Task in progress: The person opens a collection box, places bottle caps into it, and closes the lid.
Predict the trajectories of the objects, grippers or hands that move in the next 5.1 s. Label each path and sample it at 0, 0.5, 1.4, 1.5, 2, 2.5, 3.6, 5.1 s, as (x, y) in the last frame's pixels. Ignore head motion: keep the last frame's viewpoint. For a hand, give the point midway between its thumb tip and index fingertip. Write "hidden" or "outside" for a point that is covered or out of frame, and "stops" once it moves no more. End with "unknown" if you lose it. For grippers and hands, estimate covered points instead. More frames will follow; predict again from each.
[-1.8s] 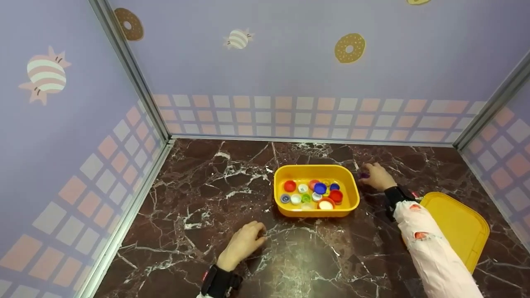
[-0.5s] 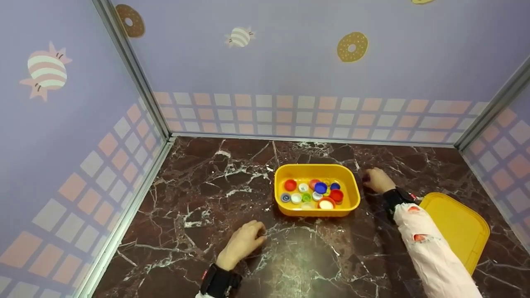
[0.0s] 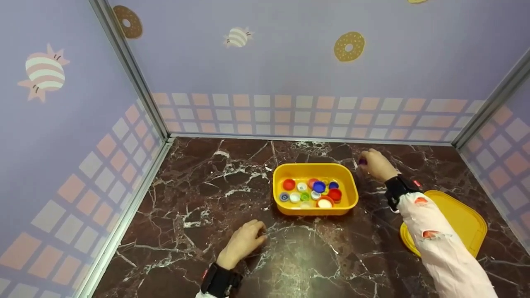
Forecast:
purple bottle cap: (363, 161) (332, 165) (308, 183) (309, 183) (310, 189) stops
white bottle cap: hidden hidden (395, 192) (395, 192) (395, 192) (395, 192) (395, 192) (386, 182)
right hand: (356, 162) (325, 164) (302, 184) (302, 184) (307, 178) (333, 161) (384, 179) (380, 178)

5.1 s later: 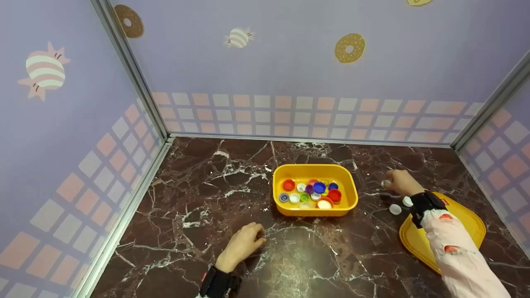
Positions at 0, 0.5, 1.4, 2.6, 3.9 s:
white bottle cap: (386, 183) (362, 167) (306, 175) (296, 188) (298, 189)
right hand: (380, 180) (355, 164) (298, 176) (291, 181) (355, 158)

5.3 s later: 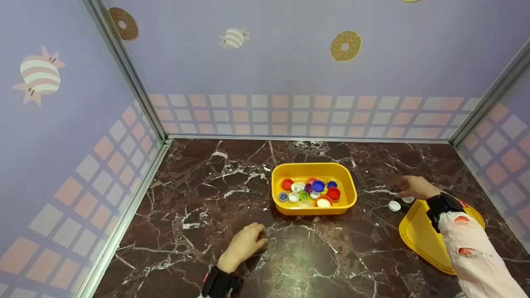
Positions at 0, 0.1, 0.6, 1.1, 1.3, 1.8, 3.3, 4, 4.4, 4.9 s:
white bottle cap: (408, 199) (408, 199) (406, 197) (403, 194) (400, 185) (381, 165) (313, 190) (311, 197) stops
right hand: (394, 187) (394, 190) (397, 193) (396, 190) (394, 181) (375, 162) (308, 188) (308, 194) (312, 182) (331, 164)

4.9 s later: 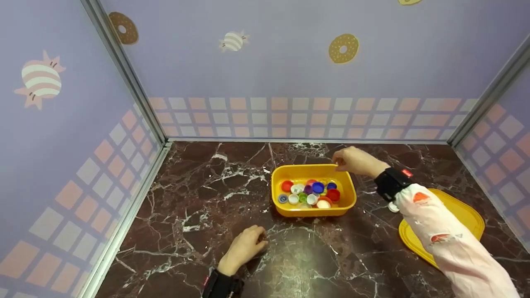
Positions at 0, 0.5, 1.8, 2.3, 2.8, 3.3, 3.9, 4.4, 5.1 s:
white bottle cap: (393, 207) (393, 207) (393, 206) (390, 204) (381, 189) (357, 168) (310, 169) (289, 183) (284, 198)
right hand: (330, 166) (361, 161) (385, 203) (384, 202) (375, 187) (351, 167) (305, 169) (286, 184) (281, 195)

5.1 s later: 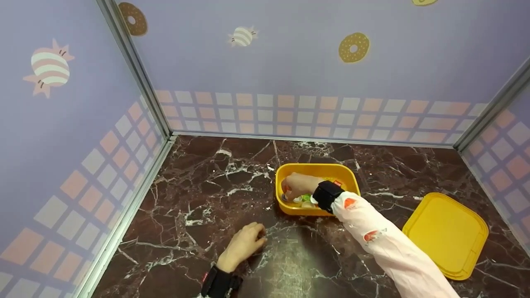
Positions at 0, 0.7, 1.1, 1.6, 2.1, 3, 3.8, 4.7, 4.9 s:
white bottle cap: (290, 195) (298, 196) (303, 196) stops
left hand: (263, 234) (262, 234) (263, 234) (265, 231) (267, 200) (271, 181) (271, 198) (268, 185) (267, 187)
right hand: (285, 193) (286, 194) (289, 190) (307, 175) (348, 168) (341, 193) (350, 178) (345, 190) (346, 188)

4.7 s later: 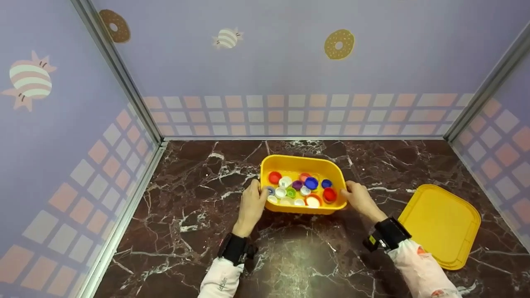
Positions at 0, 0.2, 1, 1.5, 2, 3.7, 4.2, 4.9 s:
yellow plastic box: (304, 185) (303, 185) (310, 191) (313, 194) stops
yellow plastic lid: (437, 226) (437, 226) (437, 226) (437, 226) (437, 226) hidden hidden (424, 204)
left hand: (260, 186) (259, 189) (266, 195) (271, 197) (273, 197) (264, 194) stops
right hand: (337, 187) (339, 185) (344, 190) (348, 193) (348, 193) unknown

